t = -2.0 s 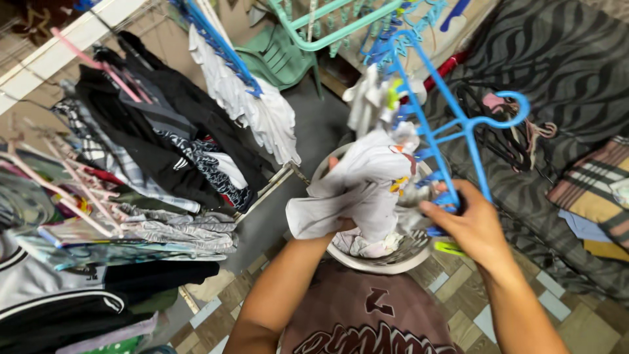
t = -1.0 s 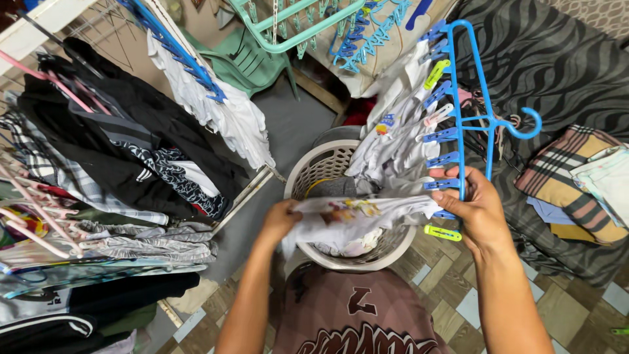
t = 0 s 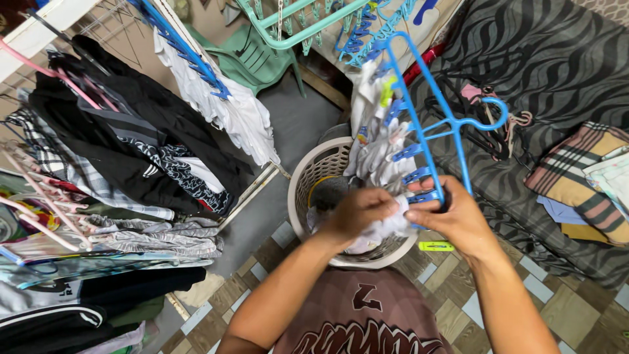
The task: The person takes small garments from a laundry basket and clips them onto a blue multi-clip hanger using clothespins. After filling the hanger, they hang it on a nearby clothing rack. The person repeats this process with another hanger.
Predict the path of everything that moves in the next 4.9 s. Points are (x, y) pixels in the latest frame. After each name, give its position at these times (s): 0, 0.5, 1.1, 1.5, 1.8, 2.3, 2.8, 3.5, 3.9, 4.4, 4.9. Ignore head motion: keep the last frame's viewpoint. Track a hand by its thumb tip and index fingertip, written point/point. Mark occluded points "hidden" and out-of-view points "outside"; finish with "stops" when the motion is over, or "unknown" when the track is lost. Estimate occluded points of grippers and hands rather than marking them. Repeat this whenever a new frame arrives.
blue multi-clip hanger with small garments: (430, 133) (416, 136) (427, 137) (398, 172) (394, 197) (394, 201) (401, 193) (397, 186) (410, 165) (382, 149) outside
small white garment with colorful print: (387, 222) (384, 226) (385, 217) (375, 231) (373, 234) (374, 234) (376, 245) (382, 244) (386, 237) (379, 233) (404, 135)
left hand: (395, 208)/(392, 213) (397, 201)/(391, 204) (399, 229)/(392, 221) (400, 248)/(398, 236) (396, 266)/(399, 262) (401, 256)/(393, 256) (385, 247)/(389, 227) (387, 244)/(388, 234) (371, 210)/(369, 212) (414, 164)/(417, 166) outside
right hand: (414, 215)/(423, 190) (399, 219)/(409, 193) (410, 216)/(419, 190) (391, 221)/(392, 215) (398, 241)/(409, 246) (406, 246)/(396, 250) (409, 254)/(406, 245) (402, 257)/(404, 244) (430, 220)/(439, 225) (397, 242)/(407, 236) (457, 224)/(466, 218)

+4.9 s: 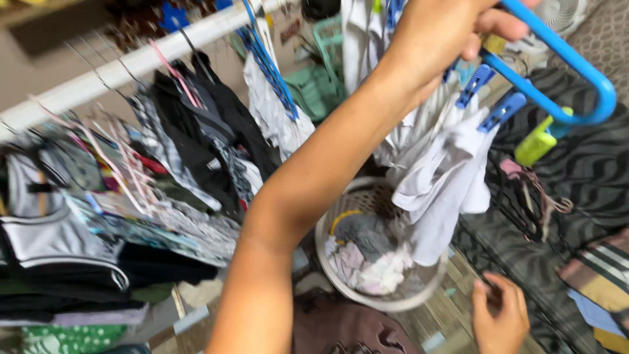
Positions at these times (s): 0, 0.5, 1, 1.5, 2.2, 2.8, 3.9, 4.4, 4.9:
blue multi-clip hanger with small garments: (482, 39) (433, 16) (445, 82) (401, 68) (316, 40) (346, 65) (346, 65) (346, 65) hidden
small white garment with colorful print: (444, 187) (429, 159) (425, 201) (415, 211) (352, 150) (349, 123) stops
left hand: outside (490, 1)/(494, 5) (483, 68)/(479, 67) (418, 45)/(426, 53) (326, 28)/(331, 28) (371, 148)/(365, 151) (315, 245)/(316, 241) (307, 256)/(305, 253) (326, 222)/(328, 222)
right hand: (478, 286)/(488, 282) (439, 241)/(453, 225) (510, 220)/(542, 194) (479, 221)/(494, 198) (479, 297)/(483, 289) (429, 289)/(430, 282) (358, 255)/(354, 246) (362, 256)/(361, 251) (418, 254)/(417, 252)

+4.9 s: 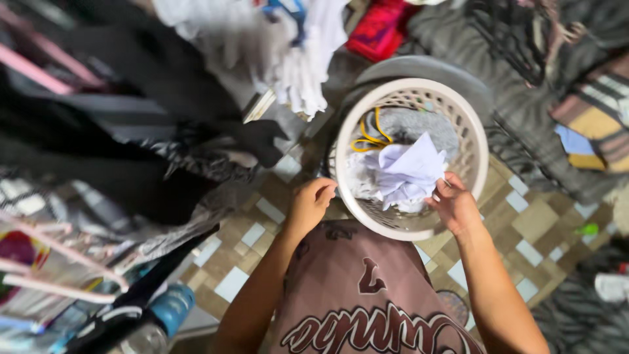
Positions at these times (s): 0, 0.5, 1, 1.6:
small pale lavender garment: (408, 172) (356, 177) (362, 176) (358, 160)
left hand: (332, 186)/(334, 183) (358, 199)/(358, 194) (307, 207)/(308, 203) (363, 177)/(362, 175)
right hand: (440, 181)/(438, 177) (385, 194)/(381, 187) (355, 162)/(359, 152) (388, 166)/(416, 134)

